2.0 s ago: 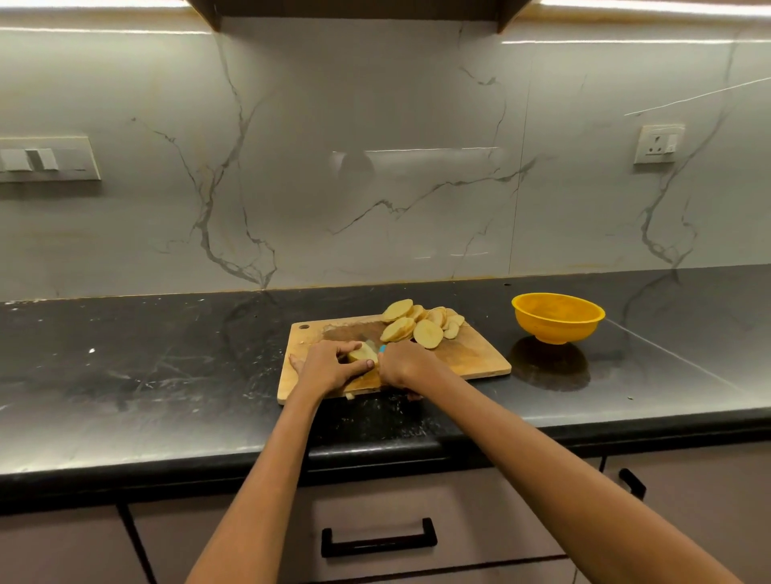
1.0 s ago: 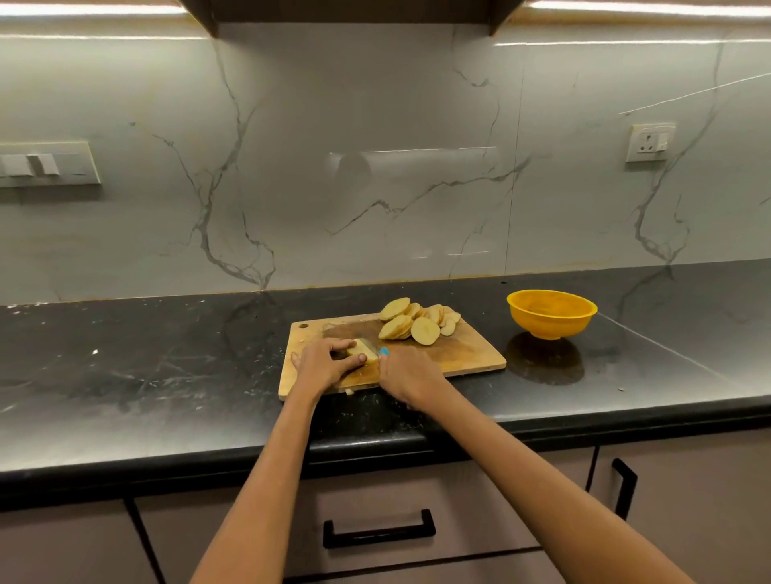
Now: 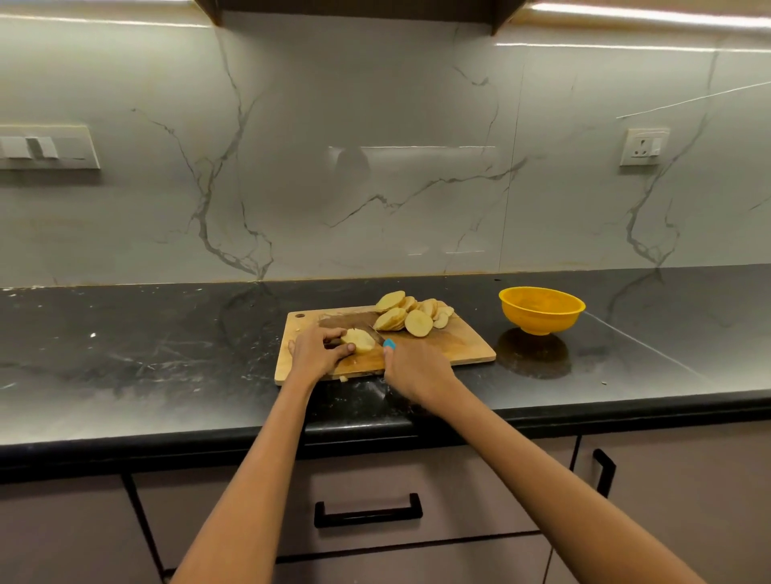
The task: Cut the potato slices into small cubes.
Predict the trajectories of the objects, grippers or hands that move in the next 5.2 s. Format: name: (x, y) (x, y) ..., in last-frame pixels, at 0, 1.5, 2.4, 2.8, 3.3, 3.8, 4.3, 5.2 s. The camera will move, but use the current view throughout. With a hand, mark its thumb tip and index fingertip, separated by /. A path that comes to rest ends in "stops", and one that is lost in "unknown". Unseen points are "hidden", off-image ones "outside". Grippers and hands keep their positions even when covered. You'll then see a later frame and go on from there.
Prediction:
small knife with blue handle: (388, 343) (372, 343) (363, 343) (388, 368) (370, 349) (356, 344) (385, 348) (397, 352)
left hand: (354, 344)/(344, 329) (348, 347)/(339, 325) (349, 346)/(345, 340) (348, 348)/(346, 340) (341, 346)/(341, 337) (343, 346)/(341, 338) (339, 344)/(340, 329) (364, 359)/(340, 350)
right hand: (388, 346)/(396, 364) (369, 346)/(380, 366) (367, 352)/(383, 364) (388, 378)/(401, 385) (367, 352)/(378, 373) (360, 355)/(370, 362) (379, 351)/(393, 358) (395, 352)/(408, 365)

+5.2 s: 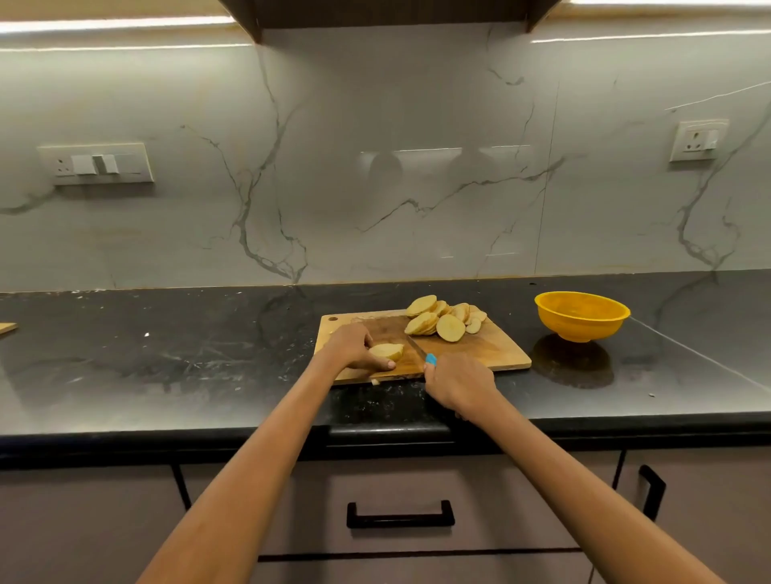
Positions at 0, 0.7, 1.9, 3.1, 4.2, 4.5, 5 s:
small knife with blue handle: (429, 358) (415, 357) (411, 353) (411, 366) (401, 370) (403, 358) (390, 361)
left hand: (396, 364)/(372, 354) (383, 354)/(376, 352) (383, 354)/(372, 342) (379, 355)/(371, 351) (378, 355)/(371, 362) (370, 353)/(366, 347) (371, 356)/(366, 344)
right hand: (427, 358)/(439, 370) (413, 356)/(424, 389) (410, 360)/(421, 373) (409, 374)/(421, 381) (406, 385)/(413, 386) (401, 361)/(413, 380) (394, 371)/(401, 383)

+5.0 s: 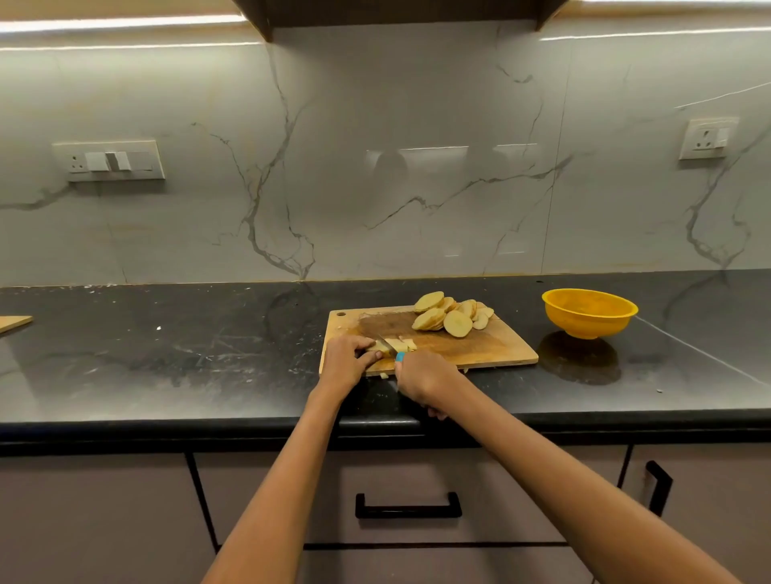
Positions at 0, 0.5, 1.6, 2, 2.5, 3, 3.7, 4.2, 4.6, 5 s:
small knife with blue handle: (399, 355) (404, 362) (397, 355) (396, 361) (398, 355) (386, 355) (401, 347) (429, 339) (408, 348) (418, 336)
potato slice: (393, 346) (396, 347) (397, 345) (396, 346) (393, 346) (393, 345) (387, 346) (392, 348) (389, 341) (381, 333)
left hand: (379, 350)/(374, 339) (381, 352)/(376, 355) (378, 351)/(370, 341) (378, 351)/(372, 342) (370, 351)/(363, 340) (371, 351)/(366, 342) (361, 348)/(358, 336) (381, 355)/(366, 335) (402, 355)/(382, 349) (369, 326)/(363, 311)
right hand: (403, 365)/(409, 377) (409, 370)/(416, 368) (398, 359)/(416, 384) (405, 371)/(410, 369) (394, 355)/(407, 380) (389, 366)/(397, 375) (398, 346)/(414, 375) (426, 339)/(436, 358) (409, 361)/(414, 365) (421, 344)/(425, 354)

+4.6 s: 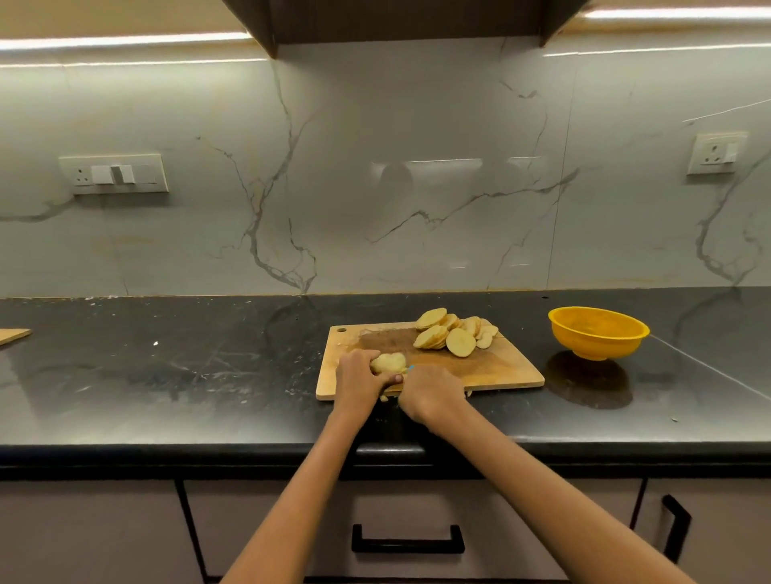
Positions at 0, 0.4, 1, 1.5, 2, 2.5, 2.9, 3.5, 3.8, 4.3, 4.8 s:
small knife with blue handle: (410, 368) (420, 356) (422, 345) (443, 349) (394, 351) (405, 349) (399, 336) (448, 276) (453, 278) (465, 278) (468, 279)
potato slice: (389, 362) (382, 353) (375, 355) (380, 350) (374, 348) (378, 340) (374, 336) (378, 337) (377, 333) (373, 335) (382, 333)
left hand: (402, 375)/(382, 370) (369, 344)/(363, 328) (394, 371)/(371, 349) (395, 352)/(369, 331) (377, 351)/(362, 361) (391, 362)/(365, 335) (388, 347)/(371, 348) (373, 336)/(378, 332) (384, 337)/(377, 323) (358, 345)/(346, 329) (376, 327)/(380, 317)
right hand: (410, 382)/(416, 387) (422, 364)/(427, 374) (420, 350)/(427, 372) (441, 349)/(452, 376) (393, 363)/(400, 372) (402, 349)/(415, 362) (400, 339)/(409, 349) (445, 280)/(441, 294) (451, 281)/(447, 295) (458, 280)/(453, 298) (459, 280)/(456, 298)

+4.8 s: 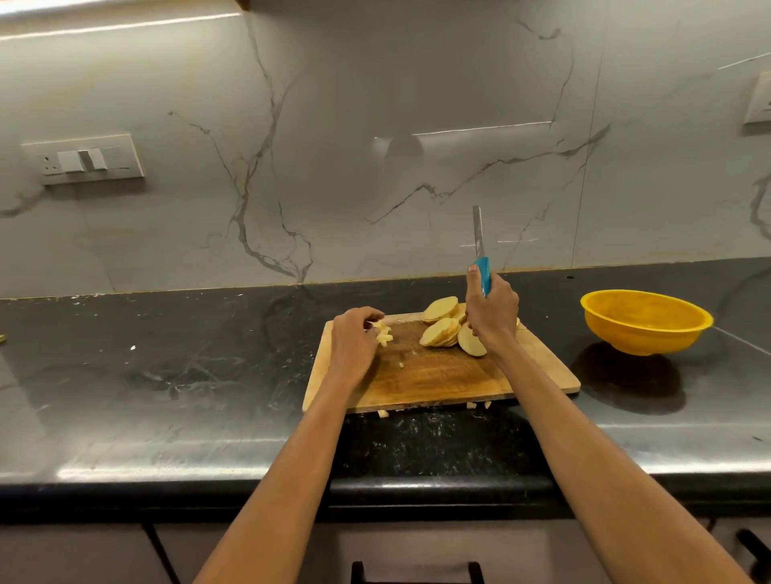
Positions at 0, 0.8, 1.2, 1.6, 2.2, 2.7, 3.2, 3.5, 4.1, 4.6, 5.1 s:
small knife with blue handle: (483, 263) (477, 262) (472, 279) (445, 338) (435, 382) (433, 396) (435, 387) (429, 387) (434, 400) (426, 373) (410, 372)
potato slice: (436, 331) (426, 317) (405, 338) (401, 372) (404, 373) (405, 374) (403, 375) (406, 375) (404, 371) (401, 373) (398, 377)
left hand: (375, 324)/(380, 311) (436, 322)/(419, 299) (411, 331)/(395, 309) (409, 365)/(395, 340) (409, 375)/(397, 353) (410, 374)/(398, 354) (406, 374)/(394, 354) (405, 375)/(396, 356) (404, 373)/(395, 365) (399, 371)/(396, 366) (397, 373)/(389, 394)
right hand: (472, 264)/(469, 285) (469, 266)/(465, 287) (461, 283)/(460, 302) (442, 342)/(445, 362) (433, 397)/(445, 405) (435, 424)/(445, 418) (429, 398)/(444, 406) (426, 405)/(440, 411) (435, 426)/(446, 427) (421, 386)/(435, 395) (411, 395)/(426, 400)

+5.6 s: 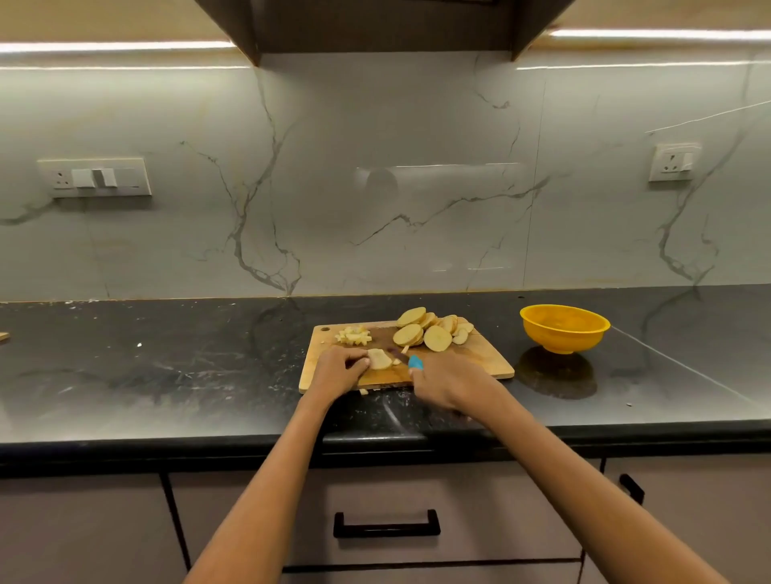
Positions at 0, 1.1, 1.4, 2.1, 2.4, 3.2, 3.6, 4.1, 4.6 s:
small knife with blue handle: (413, 361) (420, 354) (421, 369) (411, 369) (404, 369) (411, 388) (393, 369) (397, 388) (393, 369)
left hand: (368, 361)/(369, 353) (368, 357)/(380, 348) (380, 361)/(368, 356) (374, 360)/(375, 349) (381, 357)/(376, 351) (384, 356)/(380, 353) (378, 359)/(379, 357) (379, 358)/(380, 358) (370, 361)/(369, 355)
right hand: (412, 369)/(425, 385) (417, 359)/(429, 371) (418, 375)/(430, 384) (408, 375)/(422, 384) (403, 379)/(412, 388) (409, 403)/(423, 399) (391, 386)/(403, 394) (400, 413)/(409, 409) (389, 383)/(404, 393)

